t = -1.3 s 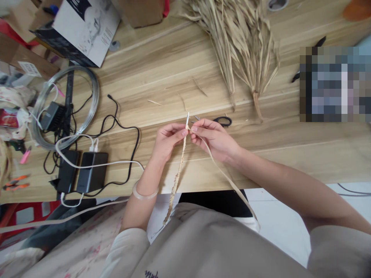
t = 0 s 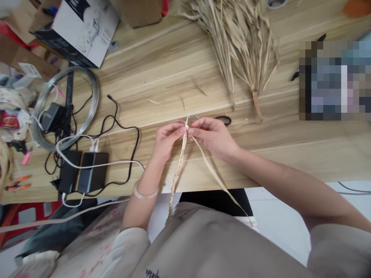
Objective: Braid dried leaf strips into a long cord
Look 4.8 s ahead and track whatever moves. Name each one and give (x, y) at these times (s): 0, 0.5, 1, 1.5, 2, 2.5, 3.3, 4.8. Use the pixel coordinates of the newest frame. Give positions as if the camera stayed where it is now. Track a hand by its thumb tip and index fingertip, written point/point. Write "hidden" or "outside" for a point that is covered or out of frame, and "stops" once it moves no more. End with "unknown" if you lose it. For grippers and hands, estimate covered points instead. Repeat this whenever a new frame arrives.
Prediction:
right hand: (189, 130)/(193, 128) (183, 133)/(186, 136) (185, 137)/(188, 132) (184, 136)/(189, 132) (184, 134)/(188, 135) (187, 131)/(189, 132) (188, 130)/(192, 129) (187, 133)/(189, 129)

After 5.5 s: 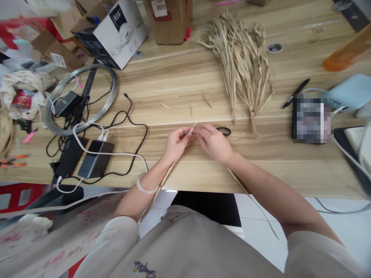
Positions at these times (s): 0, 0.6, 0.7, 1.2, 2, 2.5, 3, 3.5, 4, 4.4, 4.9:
braided dried leaf cord with loose strip end: (172, 166) (175, 164) (174, 164) (173, 165) (170, 168) (170, 168) (173, 162) (173, 164) (164, 163) (165, 163) (167, 164)
left hand: (196, 134)/(196, 129) (199, 135)/(199, 132) (199, 137)/(199, 133) (196, 136)/(194, 133) (194, 136)/(190, 131) (192, 135)/(189, 130) (196, 134)/(193, 134) (197, 137)/(195, 136) (186, 130)/(183, 132) (186, 129)/(182, 131) (189, 131)/(186, 132)
right hand: (199, 135)/(191, 134) (198, 130)/(200, 133) (198, 130)/(201, 133) (198, 131)/(198, 133) (196, 135)/(192, 134) (195, 138)/(190, 137) (199, 129)/(198, 131) (201, 132)/(205, 136) (209, 124)/(209, 125) (203, 128)/(201, 126) (198, 129)/(198, 130)

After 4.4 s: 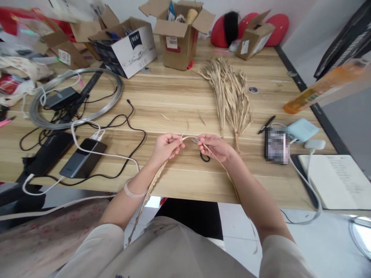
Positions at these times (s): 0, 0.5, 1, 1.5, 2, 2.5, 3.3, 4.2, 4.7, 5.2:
braided dried leaf cord with loose strip end: (162, 168) (164, 169) (167, 171) (169, 171) (169, 171) (166, 173) (166, 170) (163, 176) (162, 177) (163, 172)
left hand: (185, 139)/(181, 140) (188, 141)/(184, 142) (191, 146)/(190, 147) (192, 150)/(192, 153) (190, 148)/(191, 153) (188, 145)/(189, 149) (187, 143)/(187, 143) (189, 144)/(190, 140) (187, 143)/(188, 139) (187, 140)/(186, 139)
right hand: (199, 140)/(197, 138) (195, 140)/(195, 141) (194, 141)/(195, 144) (192, 146)/(194, 147) (193, 146)/(189, 147) (192, 148)/(186, 148) (191, 141)/(188, 146) (189, 145)/(192, 150) (188, 147)/(191, 152) (193, 141)/(190, 146)

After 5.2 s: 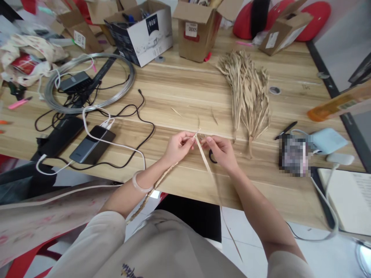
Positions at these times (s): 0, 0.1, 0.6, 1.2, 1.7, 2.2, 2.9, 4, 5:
braided dried leaf cord with loose strip end: (170, 169) (170, 169) (170, 172) (177, 166) (176, 168) (177, 169) (175, 168) (178, 167) (164, 159)
left hand: (199, 139)/(197, 137) (199, 139)/(197, 138) (199, 144)/(201, 141) (203, 144)/(201, 143) (203, 142)/(199, 148) (205, 143)/(197, 149) (200, 136)/(193, 143) (202, 141)/(197, 145) (181, 124)/(183, 126)
right hand: (205, 140)/(200, 145) (206, 141)/(202, 139) (203, 143)/(199, 145) (205, 139)/(204, 144) (205, 138)/(203, 148) (206, 138)/(204, 146) (208, 140)/(207, 135) (209, 141)/(210, 142) (189, 194)/(187, 192)

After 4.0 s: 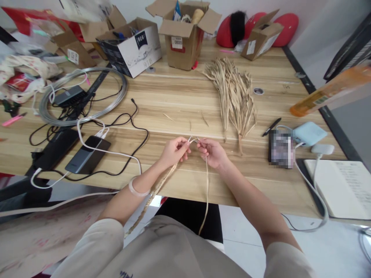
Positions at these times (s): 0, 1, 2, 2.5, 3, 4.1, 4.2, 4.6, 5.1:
braided dried leaf cord with loose strip end: (172, 169) (159, 163) (160, 174) (161, 177) (166, 180) (169, 176) (169, 178) (167, 181) (168, 183)
left hand: (192, 143)/(189, 147) (173, 128)/(174, 130) (181, 102)/(181, 108) (172, 112)/(173, 116) (174, 115)/(178, 121) (180, 142)/(183, 148) (177, 146)/(179, 154) (172, 161)/(172, 171) (169, 179)/(164, 195)
right hand: (200, 142)/(200, 143) (183, 194)/(181, 192) (123, 260)/outside (126, 267)/outside (127, 267)/outside (136, 270)/(138, 274) (140, 264)/(141, 268) outside outside

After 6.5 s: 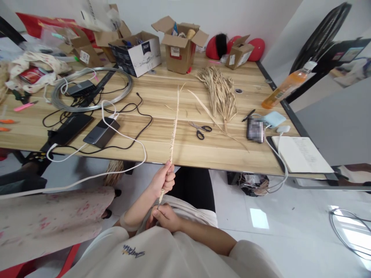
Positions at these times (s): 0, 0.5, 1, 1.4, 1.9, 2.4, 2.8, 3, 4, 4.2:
braided dried leaf cord with loose strip end: (173, 142) (162, 147) (163, 150) (161, 147) (162, 146) (158, 143) (162, 141) (161, 144) stops
left hand: (172, 160)/(167, 173) (164, 133)/(172, 140) (165, 134)/(165, 145) (163, 124)/(174, 129) (165, 115)/(166, 126) (161, 96)/(166, 97) (163, 98)/(167, 99) (159, 88)/(165, 89) (165, 100)/(166, 98) (165, 103)/(166, 100)
right hand: (154, 210)/(150, 223) (146, 219)/(147, 231) (147, 218)/(145, 234) (145, 221)/(145, 236) (145, 224)/(143, 239) (143, 225)/(142, 240) (145, 222)/(143, 239) (145, 222)/(144, 239) stops

